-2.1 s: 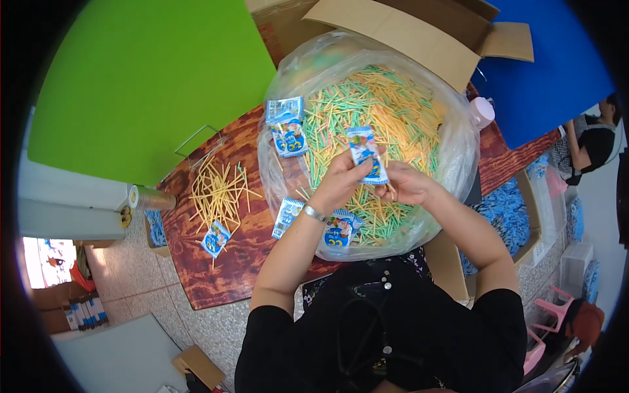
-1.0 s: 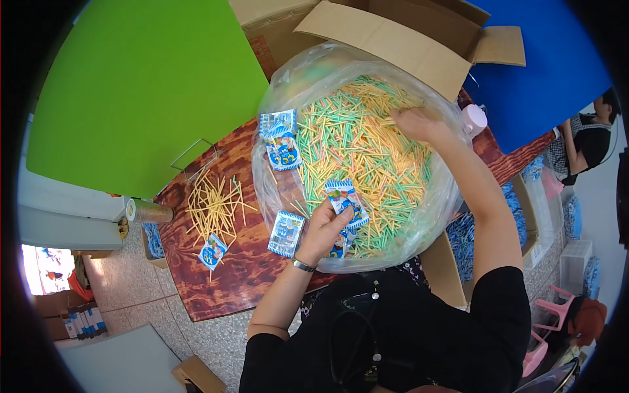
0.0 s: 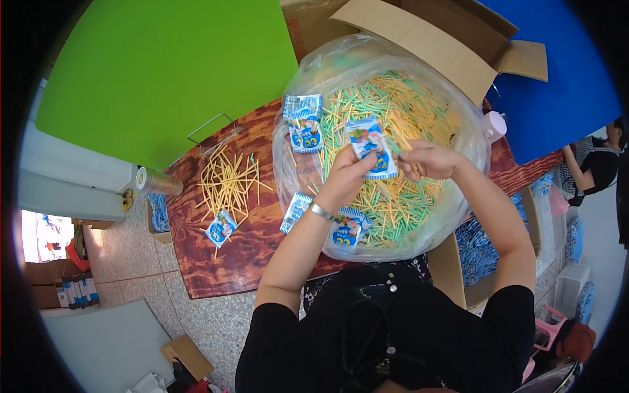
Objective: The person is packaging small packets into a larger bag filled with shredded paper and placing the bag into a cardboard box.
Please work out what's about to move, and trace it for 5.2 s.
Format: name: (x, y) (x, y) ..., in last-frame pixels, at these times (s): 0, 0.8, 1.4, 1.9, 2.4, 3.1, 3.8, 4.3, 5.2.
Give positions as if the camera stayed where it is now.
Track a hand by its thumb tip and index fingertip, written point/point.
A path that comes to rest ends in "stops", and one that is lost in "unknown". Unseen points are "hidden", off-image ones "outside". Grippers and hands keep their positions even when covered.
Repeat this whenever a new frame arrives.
blue snack packet: (371, 148) (354, 176) (351, 173) (357, 174) (337, 168) (310, 140) stops
blue snack packet: (347, 229) (347, 229) (347, 229) (347, 229) (347, 229) (345, 227) (357, 201) (373, 189) (378, 185)
bunch of colored candy sticks: (405, 157) (393, 148) (371, 162) (371, 164) hidden hidden hidden hidden hidden
left hand: (375, 159)/(380, 139) (359, 184)/(356, 177) (341, 183)/(340, 177) (339, 185)/(343, 171) (345, 175)/(338, 160) (308, 141)/(299, 140) (352, 212)/(348, 210) (374, 202)/(354, 202) (379, 199)/(359, 199)
right hand: (402, 151)/(399, 159) (388, 159)/(389, 159) (381, 173)/(388, 162) (384, 176)/(387, 159) (357, 166)/(353, 152) (350, 211)/(354, 197) (361, 199)/(365, 194) (411, 157)/(407, 146) (442, 132)/(444, 125)

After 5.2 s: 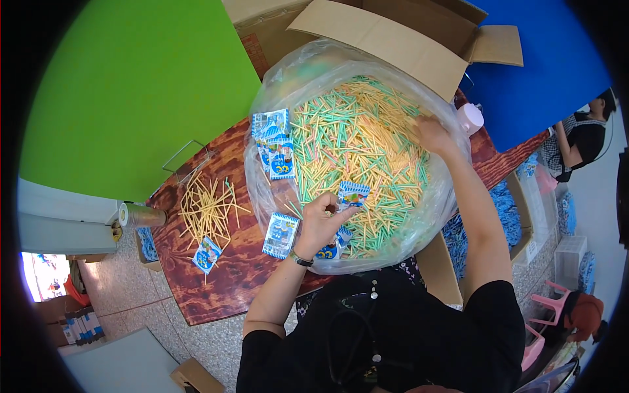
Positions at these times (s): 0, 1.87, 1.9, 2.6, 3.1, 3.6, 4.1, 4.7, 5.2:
blue snack packet: (352, 196) (310, 186) (309, 183) (286, 153) (283, 158) stops
blue snack packet: hidden (321, 244) (321, 244) (320, 242) (319, 224) (330, 225) (330, 213) (347, 190) (345, 191)
left hand: (354, 210)/(335, 213) (310, 198)/(301, 177) (308, 197)/(301, 178) (278, 155)/(275, 154) (314, 219)/(312, 209) (326, 221)/(315, 204) (326, 212)/(319, 212) (352, 203)/(335, 205) (352, 204)/(331, 211)
right hand: (415, 129)/(416, 121) (321, 179)/(324, 171) (319, 178)/(321, 171) (332, 227)/(334, 212) (339, 209)/(338, 203) (349, 202)/(348, 200) (336, 204)/(337, 195) (399, 136)/(396, 129) (417, 132)/(418, 124)

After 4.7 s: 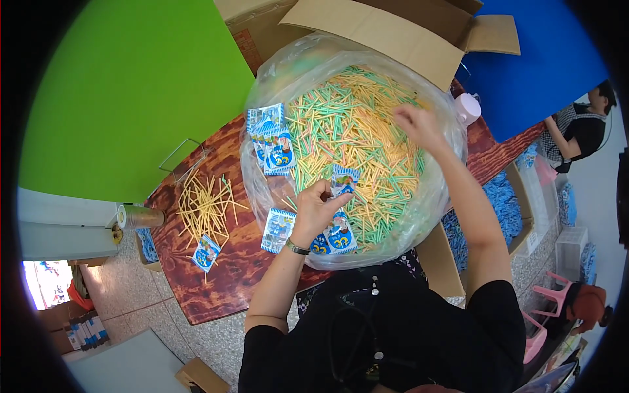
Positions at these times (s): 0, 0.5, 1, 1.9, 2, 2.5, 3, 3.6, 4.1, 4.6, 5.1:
blue snack packet: (344, 184) (343, 185) (341, 181) (358, 188) (358, 188) (334, 186) (317, 184) (316, 188) (318, 188) (313, 188) (306, 185)
bunch of colored candy sticks: hidden hidden hidden (355, 140) (348, 144) (343, 162) (338, 167) (335, 175) (330, 170) (330, 171) (324, 169)
left hand: (350, 196)/(332, 199) (350, 197)/(329, 205) (346, 195)/(330, 199) (367, 192)/(369, 182) (368, 194)/(370, 187) (346, 189)/(348, 183) (324, 188)/(311, 185) (312, 192)/(308, 189) (312, 194)/(310, 188) (322, 189)/(307, 177) (318, 186)/(301, 177)
right hand: (396, 128)/(394, 121) (415, 124)/(416, 115) (413, 118)/(418, 116) (351, 143)/(342, 145) (346, 147)/(339, 149) (339, 168)/(328, 166) (347, 176)/(351, 162) (357, 167)/(357, 161) (353, 163)/(352, 156) (358, 164)/(352, 159) (350, 166)/(348, 155)

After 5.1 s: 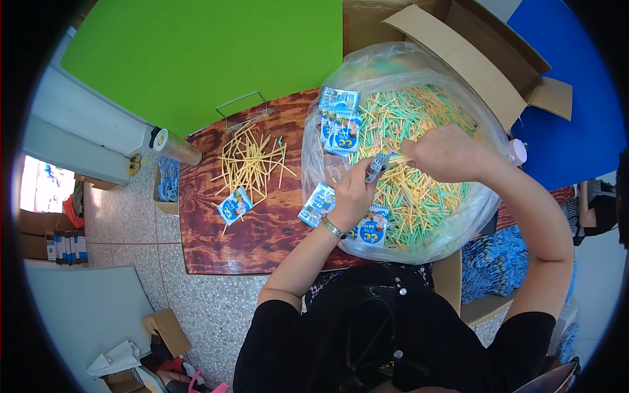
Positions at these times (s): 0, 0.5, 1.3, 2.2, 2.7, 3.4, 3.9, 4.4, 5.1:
blue snack packet: (376, 167) (376, 169) (369, 165) (345, 139) stops
blue snack packet: (372, 227) (372, 227) (372, 227) (375, 221) (391, 206) (403, 193) (399, 194) (401, 186) (389, 173)
left hand: (380, 174)/(371, 160) (375, 173)/(370, 159) (377, 179)/(364, 148) (343, 153)/(330, 140) (371, 205)/(367, 209) (392, 200)/(380, 201) (391, 204)/(377, 205) (392, 197)/(381, 194) (384, 183)/(379, 169)
right hand: (422, 163)/(423, 154) (413, 167)/(416, 156) (387, 158)/(385, 149) (379, 213)/(383, 205) (386, 200)/(387, 191) (460, 145)/(460, 141) (460, 158)/(465, 152) (475, 155)/(473, 149) (423, 176)/(431, 167)

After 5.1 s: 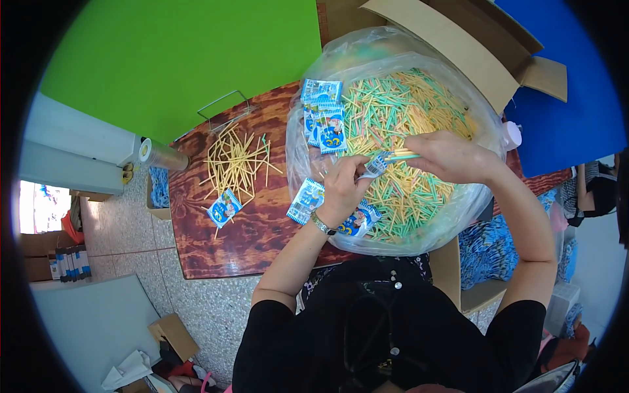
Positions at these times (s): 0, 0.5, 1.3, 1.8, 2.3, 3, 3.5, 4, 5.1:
blue snack packet: (374, 166) (380, 168) (366, 157) (328, 139) stops
blue snack packet: (356, 222) (356, 222) (356, 222) (356, 222) (349, 216) (372, 197) (392, 175) (394, 170) (381, 170)
left hand: (372, 174)/(365, 161) (367, 176)/(370, 158) (368, 172)/(364, 153) (329, 151)/(321, 148) (334, 152)/(324, 144) (365, 188)/(364, 186) (379, 181)/(372, 182) (382, 186)/(372, 185) (374, 189)/(371, 183)
right hand: (411, 166)/(419, 156) (416, 163)/(415, 156) (389, 163)/(372, 138) (354, 153)/(353, 147) (366, 208)/(369, 198) (374, 187)/(381, 172) (394, 174)/(395, 166) (395, 180)/(395, 172) (443, 117)/(445, 108)

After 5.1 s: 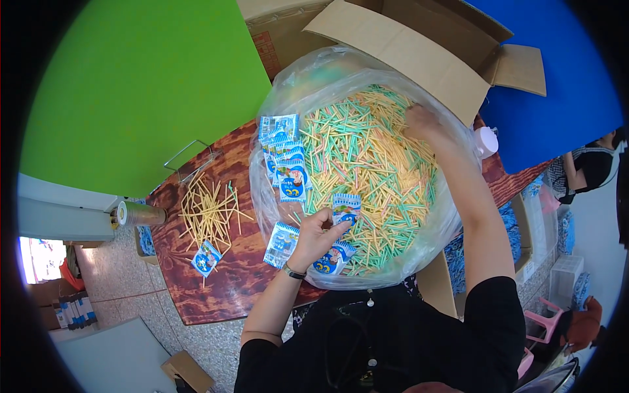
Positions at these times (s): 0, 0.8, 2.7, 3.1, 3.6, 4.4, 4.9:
blue snack packet: (345, 211) (338, 208) (339, 216) (329, 217) (331, 221) (326, 220) (296, 203)
bunch of colored candy sticks: hidden hidden (371, 195) (354, 200) (357, 205) (338, 206) hidden
left hand: (344, 225)/(341, 219) (341, 221)/(341, 210) (344, 219)/(328, 220) (336, 217)/(323, 219) (324, 221)/(324, 217) (334, 216)/(327, 207) (310, 211)/(302, 199)
right hand: (411, 129)/(412, 119) (417, 119)/(420, 124) (372, 213)/(387, 203) (364, 212)/(377, 199) (372, 215)/(382, 199) (352, 216)/(339, 190) (348, 174)/(348, 164)

